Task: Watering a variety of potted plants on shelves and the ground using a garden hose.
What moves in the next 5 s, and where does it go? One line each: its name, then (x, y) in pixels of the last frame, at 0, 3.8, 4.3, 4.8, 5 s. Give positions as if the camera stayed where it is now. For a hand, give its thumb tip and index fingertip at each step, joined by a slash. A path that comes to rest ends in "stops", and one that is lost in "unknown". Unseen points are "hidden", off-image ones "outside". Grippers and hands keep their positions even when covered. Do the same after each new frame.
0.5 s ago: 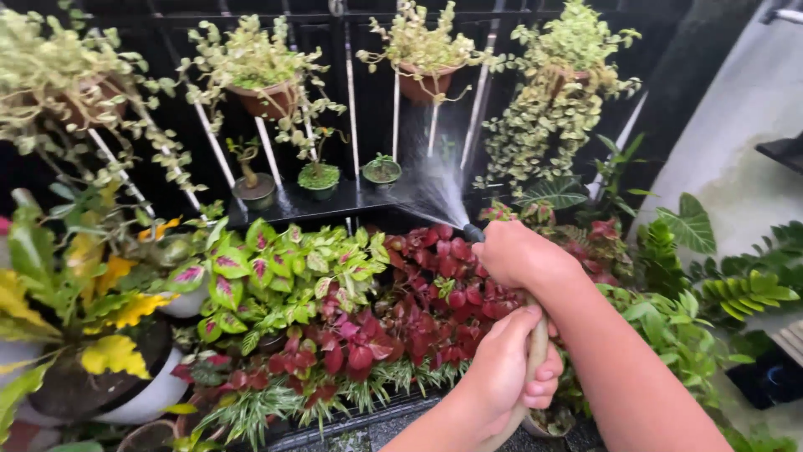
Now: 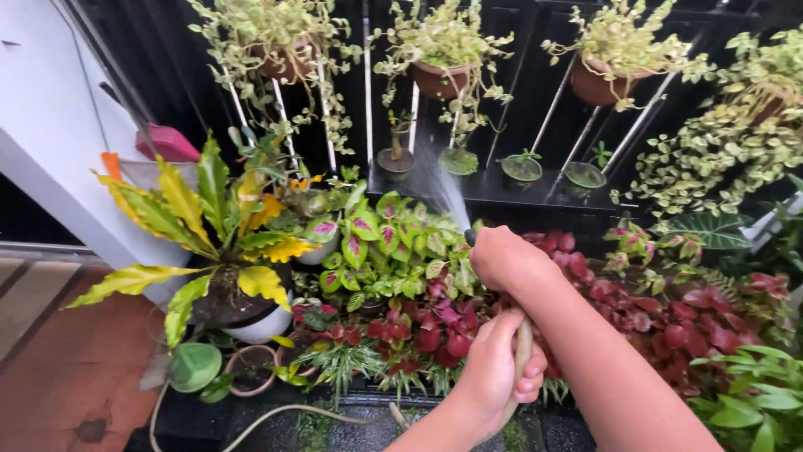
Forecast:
beige garden hose with black spray nozzle: (472, 237) (250, 226) (245, 230) (236, 207) (238, 206)
right hand: (497, 262)/(493, 271) (241, 231)/(242, 243) (233, 232)/(239, 245) (224, 208)/(233, 221) (222, 204)/(242, 216)

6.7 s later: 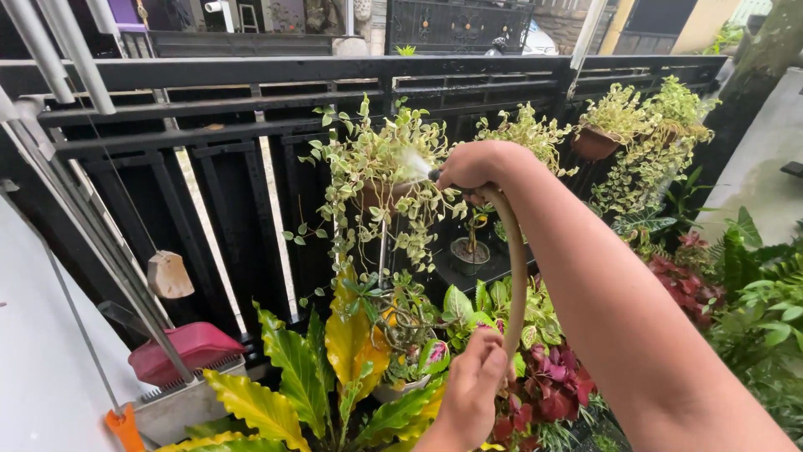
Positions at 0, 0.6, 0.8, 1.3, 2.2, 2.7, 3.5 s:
beige garden hose with black spray nozzle: (438, 177) (431, 165) (438, 164) (434, 163) (430, 163) (431, 169) (483, 177)
left hand: (504, 349)/(513, 354) (497, 255)/(523, 270) (495, 254)/(520, 270) (504, 244)/(526, 263) (520, 242)/(534, 265) (534, 247)/(542, 274) (572, 277)/(586, 303)
right hand: (440, 186)/(447, 180) (431, 168)/(440, 168) (439, 170)/(447, 174) (431, 164)/(433, 169) (424, 165)/(435, 174) (423, 172)/(434, 182) (483, 179)/(493, 190)

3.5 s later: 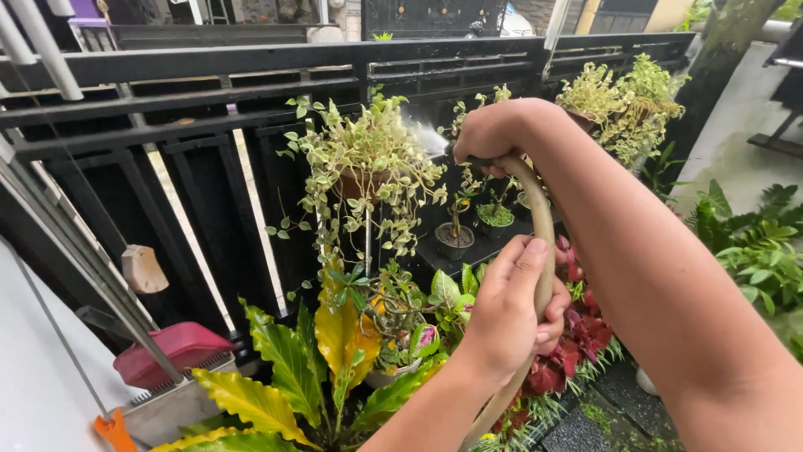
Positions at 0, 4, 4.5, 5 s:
beige garden hose with black spray nozzle: (457, 153) (727, 399) (721, 365) (768, 390)
right hand: (458, 156)/(469, 167) (724, 391)/(724, 407) (721, 352)/(698, 355) (761, 374)/(750, 381)

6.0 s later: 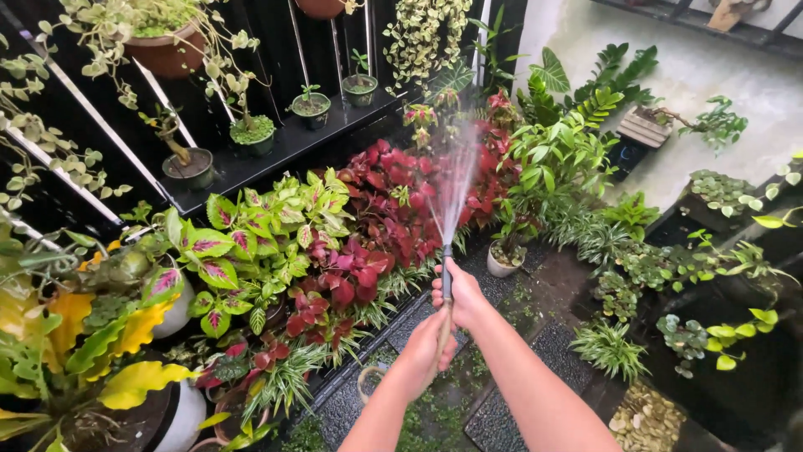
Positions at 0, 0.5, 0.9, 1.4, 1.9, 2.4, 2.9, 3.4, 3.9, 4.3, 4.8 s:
beige garden hose with black spray nozzle: (447, 274) (458, 275) (452, 279) (430, 293) (389, 327) (346, 359) (376, 336) (430, 306) (451, 292) (449, 291) (451, 284)
left hand: (448, 312)/(462, 327) (455, 301)/(467, 319) (447, 290)/(450, 302) (426, 305)/(435, 316) (387, 330)/(401, 341) (351, 360)/(370, 370) (379, 340)/(397, 355) (424, 318)/(443, 341) (449, 328)/(454, 359) (447, 329)/(449, 360) (449, 314)/(450, 348)
right hand: (447, 259)/(437, 270) (458, 259)/(448, 270) (450, 283)/(443, 301) (431, 298)/(423, 317) (387, 324)/(388, 345) (344, 358)/(348, 378) (376, 332)/(377, 353) (430, 296)/(423, 312) (451, 276)/(443, 290) (450, 274)/(442, 288) (449, 265)/(441, 278)

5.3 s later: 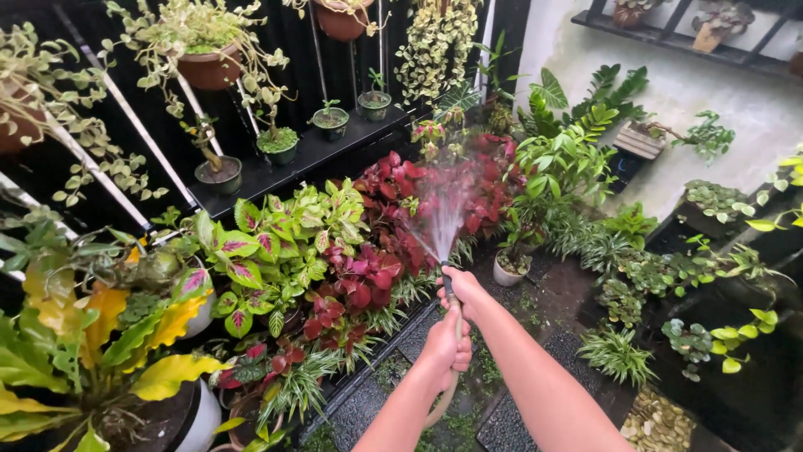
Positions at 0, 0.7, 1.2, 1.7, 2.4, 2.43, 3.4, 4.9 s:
beige garden hose with black spray nozzle: (447, 281) (455, 298) (530, 280) (613, 263) (700, 260) (701, 264) (665, 264) (629, 213)
left hand: (454, 304)/(464, 332) (463, 327)/(471, 353) (529, 312)/(533, 339) (613, 294)/(617, 320) (692, 288)/(699, 309) (692, 290)/(699, 311) unknown
right hand: (444, 269)/(438, 282) (452, 284)/(447, 298) (528, 265)/(521, 278) (611, 248)/(602, 259) (697, 244)/(681, 256) (698, 247)/(681, 259) (668, 253)/(656, 260) (627, 201)/(615, 212)

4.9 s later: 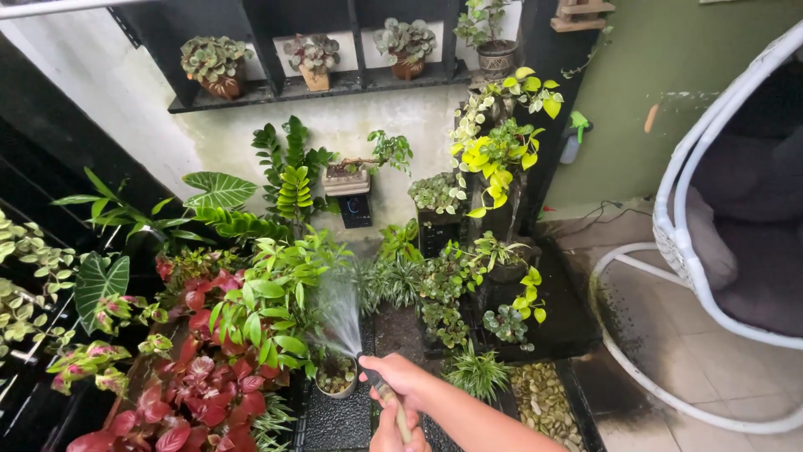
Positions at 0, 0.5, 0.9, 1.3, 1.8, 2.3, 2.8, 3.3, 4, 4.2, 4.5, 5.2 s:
beige garden hose with black spray nozzle: (373, 377) (366, 376) (343, 388) (311, 411) outside outside outside outside outside outside outside outside
right hand: (361, 361)/(359, 380) (353, 362)/(352, 382) (327, 375)/(328, 398) (291, 399)/(296, 418) (257, 444)/outside outside outside outside outside outside outside unknown

